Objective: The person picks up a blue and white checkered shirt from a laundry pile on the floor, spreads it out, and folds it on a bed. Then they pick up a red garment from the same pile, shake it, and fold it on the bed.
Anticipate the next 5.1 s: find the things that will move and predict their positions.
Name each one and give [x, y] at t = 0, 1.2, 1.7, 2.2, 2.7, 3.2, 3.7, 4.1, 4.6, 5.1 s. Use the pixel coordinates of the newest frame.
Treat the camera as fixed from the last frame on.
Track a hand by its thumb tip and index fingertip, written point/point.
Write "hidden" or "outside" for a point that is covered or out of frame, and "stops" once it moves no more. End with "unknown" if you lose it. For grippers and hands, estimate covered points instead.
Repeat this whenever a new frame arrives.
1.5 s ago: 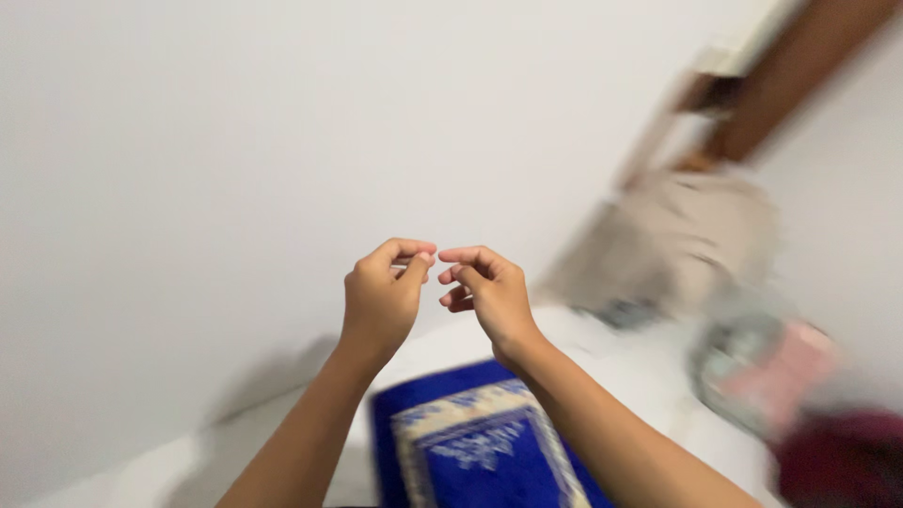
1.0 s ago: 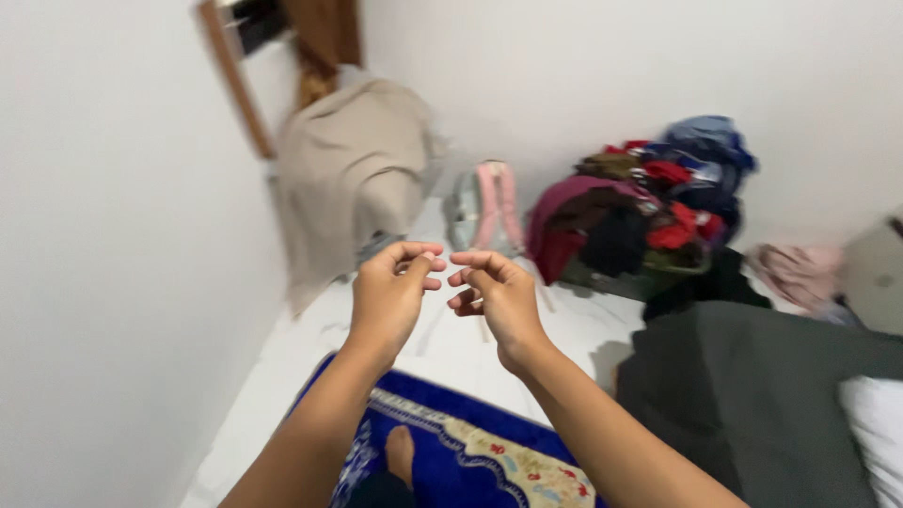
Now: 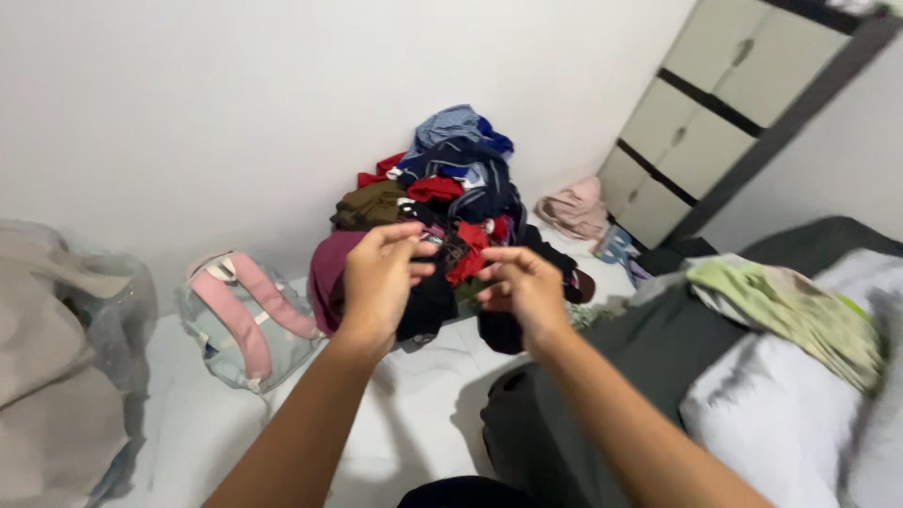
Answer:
blue and white checkered shirt: [461, 131] [461, 131] [461, 131] [461, 131] [466, 150] [449, 137] [429, 120] [443, 155] [424, 167] [358, 217]
navy garment with white stripes: [466, 172] [466, 172] [466, 172] [463, 186] [458, 185] [512, 179] stops
left hand: [410, 240]/[419, 228] [456, 113]/[461, 112] [450, 124]/[450, 128] [426, 142]/[419, 158] [428, 149]/[408, 173] [425, 132]/[438, 142] [419, 79]/[424, 86] [418, 146]/[424, 159] [362, 140]/[360, 156] [317, 136]/[283, 156]
right hand: [500, 268]/[487, 256] [541, 137]/[531, 140] [491, 162]/[483, 162] [467, 133]/[465, 131] [485, 144]/[487, 136] [462, 101]/[472, 101] [467, 124]/[475, 125] [464, 134]/[456, 139] [458, 128]/[452, 133] [418, 223]/[408, 217]

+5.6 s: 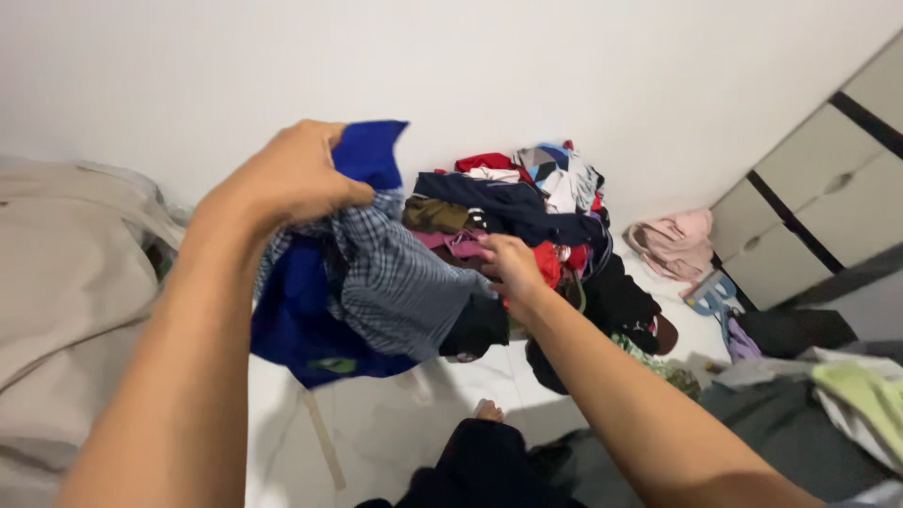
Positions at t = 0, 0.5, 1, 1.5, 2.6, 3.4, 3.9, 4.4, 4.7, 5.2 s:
blue and white checkered shirt: [364, 275] outside outside outside hidden outside outside outside outside hidden
left hand: [363, 196]/[355, 159] [335, 246]/[341, 232] [369, 272]/[385, 273] [459, 257]/[495, 286] [584, 341]/[578, 334] [533, 338]/[517, 324] [573, 430]/[515, 392] [546, 351]/[556, 354] [561, 390]/[528, 375] [597, 441]/[554, 405]
right hand: [485, 246]/[484, 246] [456, 286]/[452, 263] [608, 221]/[610, 230] [522, 343]/[523, 333] [621, 330]/[614, 321] [634, 338]/[627, 339] [629, 345]/[621, 348] [621, 337]/[610, 344] [652, 312]/[615, 316] [646, 331]/[602, 336]

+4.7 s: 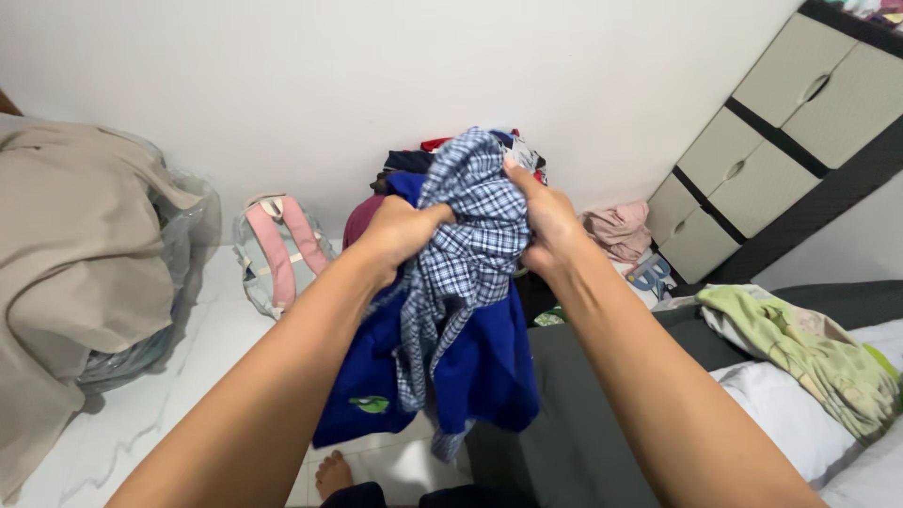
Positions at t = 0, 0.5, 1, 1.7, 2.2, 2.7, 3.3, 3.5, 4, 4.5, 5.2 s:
blue and white checkered shirt: [440, 296] [427, 311] [445, 309] [434, 341] [442, 329] [420, 327] [438, 353] [433, 345] [398, 306] [367, 273] [424, 284]
left hand: [451, 222]/[436, 230] [467, 243]/[450, 242] [471, 205]/[476, 216] [457, 261]/[460, 274] [455, 224]/[479, 232] [444, 219]/[450, 235] [489, 257]/[481, 266] [478, 246]/[462, 266] [361, 214]/[351, 237] [276, 156]/[284, 183] [367, 241]/[352, 217]
right hand: [508, 167]/[489, 176] [504, 178]/[482, 194] [501, 216]/[492, 215] [494, 265]/[483, 265] [489, 242]/[475, 248] [471, 257]/[461, 260] [472, 251]/[440, 265] [484, 243]/[447, 258] [566, 248]/[553, 248] [688, 243]/[682, 242] [458, 163]/[450, 152]

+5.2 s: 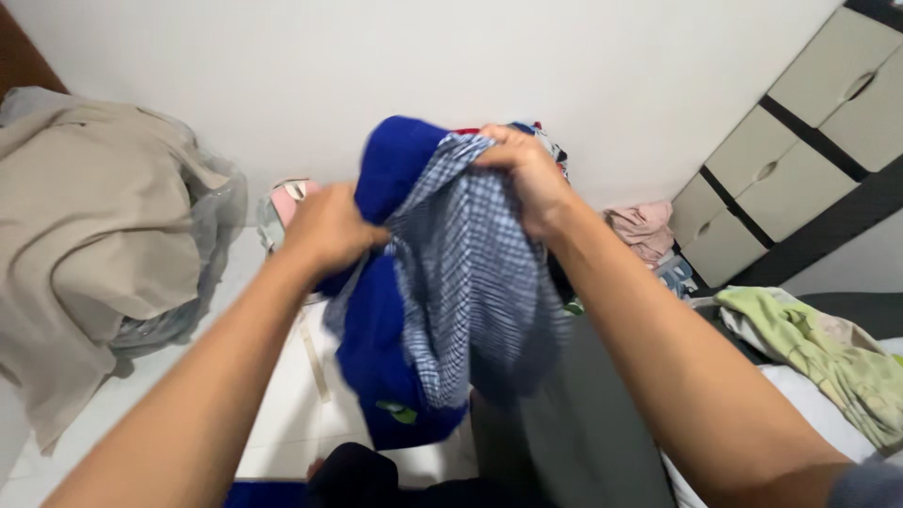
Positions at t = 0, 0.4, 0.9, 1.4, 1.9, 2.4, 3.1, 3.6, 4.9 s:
blue and white checkered shirt: [437, 282] [422, 341] [340, 355] [269, 341] [287, 398] [279, 396] [287, 263] [174, 285] [178, 232]
left hand: [383, 237]/[370, 213] [382, 208]/[389, 203] [395, 246]/[405, 225] [328, 287]/[326, 241] [313, 344]/[329, 349] [321, 274]/[303, 267] [148, 158]/[164, 178] [136, 129]/[151, 153] [112, 49]/[131, 63]
right hand: [476, 164]/[469, 153] [479, 186]/[485, 179] [409, 256]/[418, 250] [310, 245]/[301, 238] [300, 335]/[290, 337] [307, 337]/[300, 334] [592, 302]/[592, 306] [485, 316]/[490, 303] [261, 278]/[281, 267]

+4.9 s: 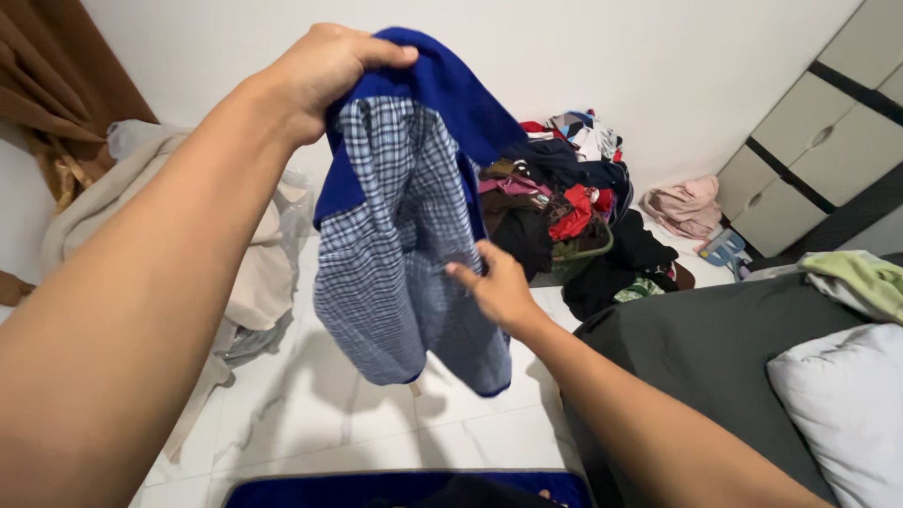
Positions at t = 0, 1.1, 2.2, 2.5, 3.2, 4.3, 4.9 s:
blue and white checkered shirt: [409, 219] [376, 242] [403, 208] [395, 215] [385, 266] [470, 329] [437, 286]
left hand: [405, 58]/[408, 70] [343, 25]/[345, 43] [265, 2]/[254, 27] [236, 16]/[231, 31] [253, 137]/[202, 132] [452, 181]/[473, 237] [490, 198]/[460, 204]
right hand: [456, 260]/[467, 250] [429, 296]/[414, 272] [533, 300]/[585, 305] [557, 303]/[606, 293] [601, 232]/[588, 240] [556, 196]/[550, 231] [550, 191]/[573, 147]

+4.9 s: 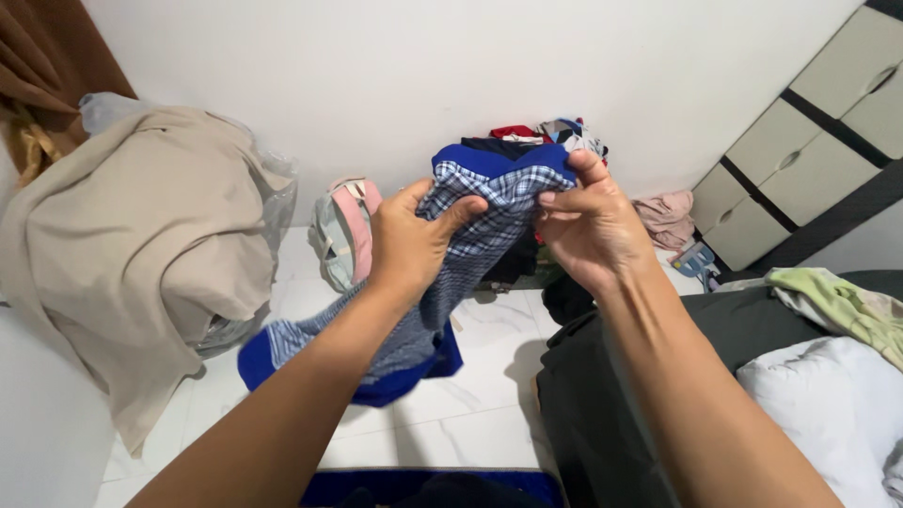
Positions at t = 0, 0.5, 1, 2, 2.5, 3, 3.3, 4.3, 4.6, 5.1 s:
blue and white checkered shirt: [430, 289] [447, 322] [447, 307] [459, 324] [456, 332] [464, 353] [471, 336] [528, 331] [514, 348] [518, 343]
left hand: [488, 203]/[456, 207] [476, 192]/[459, 216] [499, 236]/[489, 226] [494, 219]/[492, 202] [503, 241]/[487, 231] [510, 276]/[499, 267] [511, 255]/[501, 252] [464, 361]/[435, 327] [448, 352]/[434, 332] [433, 340]/[445, 300]
right hand: [546, 198]/[570, 157] [586, 174]/[561, 151] [542, 209]/[523, 206] [538, 204]/[512, 216] [516, 233]/[507, 234] [526, 277]/[516, 269] [531, 236]/[538, 256] [789, 140]/[755, 132] [819, 233]/[787, 220] [800, 321]/[790, 307]

